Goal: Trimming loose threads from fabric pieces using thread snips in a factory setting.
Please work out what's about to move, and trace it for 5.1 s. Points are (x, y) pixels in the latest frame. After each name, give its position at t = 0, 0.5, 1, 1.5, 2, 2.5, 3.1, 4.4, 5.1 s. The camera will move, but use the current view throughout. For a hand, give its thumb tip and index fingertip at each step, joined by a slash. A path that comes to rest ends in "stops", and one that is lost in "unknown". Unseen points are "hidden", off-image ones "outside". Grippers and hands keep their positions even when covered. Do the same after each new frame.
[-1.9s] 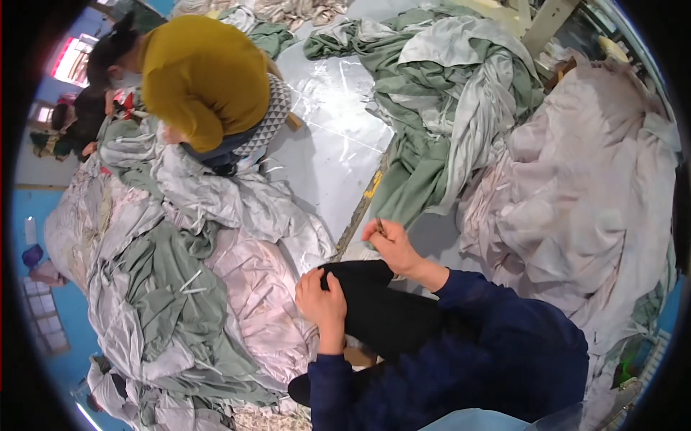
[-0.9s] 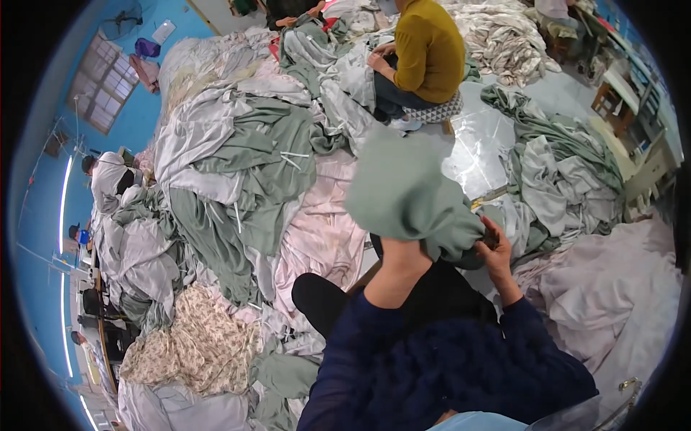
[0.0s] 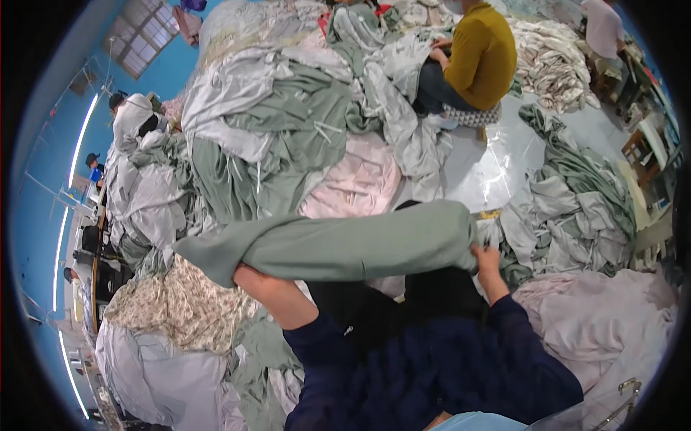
green and grey fabric cover: (356, 246) (412, 249) (488, 161) (460, 152) (393, 168) (365, 174) (451, 138) (486, 180) (481, 186)
black thread snips: hidden hidden hidden hidden (475, 193) (434, 252) (617, 96) (529, 78) (456, 185)
left hand: (240, 244)/(238, 226) (196, 241)/(202, 227) (393, 116)/(380, 88) (412, 103)/(420, 95) (266, 57)/(300, 50) (238, 49)/(261, 40) (313, 94)/(323, 101) (509, 192)/(482, 108) (420, 148)/(419, 142)
right hand: (476, 245)/(481, 245) (647, 185)/(649, 171) unknown

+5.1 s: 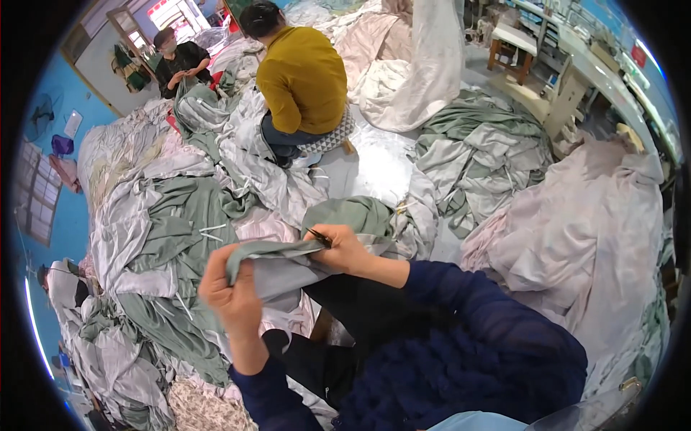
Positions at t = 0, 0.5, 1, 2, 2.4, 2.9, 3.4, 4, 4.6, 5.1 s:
green and grey fabric cover: (335, 232) (239, 244) (284, 242) (298, 327) (292, 324) (295, 322) (293, 321) (295, 320) (292, 322) (294, 326)
black thread snips: (321, 237) (393, 139) (377, 191) (337, 314) (300, 361) (300, 368) (300, 368) (301, 367) (303, 361) (303, 369)
left hand: (243, 256)/(241, 250) (65, 301)/(58, 290) (169, 387)/(164, 382) (305, 371)/(297, 377) (300, 374)/(298, 376) (301, 375)/(300, 377) (301, 374)/(300, 377) (303, 376)/(302, 378) (302, 371)/(302, 374) (305, 375)/(304, 379)
right hand: (309, 254)/(306, 246) (389, 145)/(388, 139) unknown

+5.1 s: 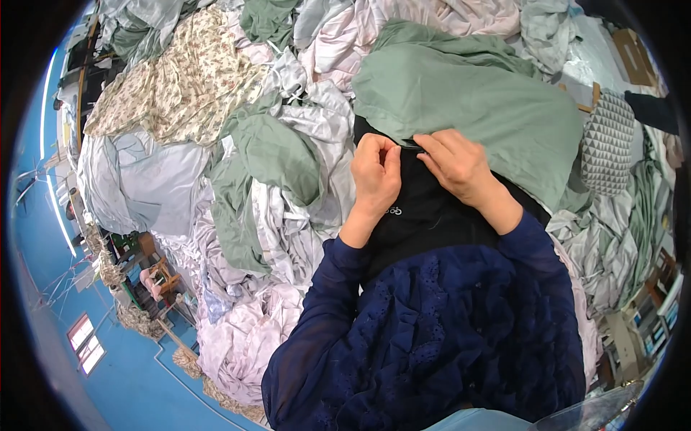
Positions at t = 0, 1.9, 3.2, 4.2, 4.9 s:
green and grey fabric cover: (470, 102) (581, 179) (471, 134) (482, 131) (466, 121)
black thread snips: (412, 148) hidden (600, 159) (553, 150) (536, 120)
left hand: (395, 148)/(390, 152) (463, 56)/(462, 38) (334, 150)/(336, 134) (401, 110)/(395, 127) (351, 113)/(353, 108)
right hand: (428, 156)/(422, 138) (587, 142)/(592, 131) (586, 166)/(588, 175) (541, 139)/(548, 129) (526, 116)/(528, 117)

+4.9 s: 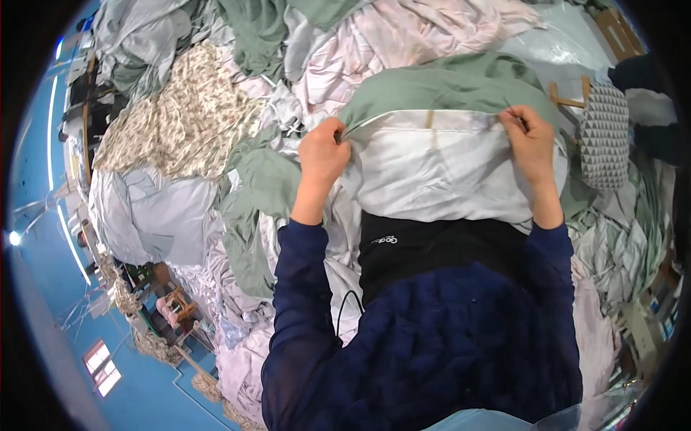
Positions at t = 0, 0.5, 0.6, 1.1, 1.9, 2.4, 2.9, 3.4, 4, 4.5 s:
green and grey fabric cover: (448, 129) (420, 134) (419, 132) (482, 124) (498, 143) (529, 176) (456, 137) (456, 135) (523, 146) (544, 160)
black thread snips: (517, 117) (524, 113) (523, 110) (504, 133) (542, 166) hidden (613, 208) (614, 210) (606, 215) (615, 233)
left hand: (340, 136)/(342, 131) (305, 127)/(304, 123) (305, 126)/(303, 123) (377, 136)/(361, 109) (346, 138)/(355, 123) (150, 148)/(152, 140) (280, 160)/(279, 156) (294, 156)/(293, 153) (482, 170)/(502, 149) (265, 130)/(262, 114)
right hand: (506, 115)/(509, 116) (512, 110)/(513, 113) (511, 108)/(512, 111) (494, 130)/(497, 127) (539, 170)/(544, 156) unknown

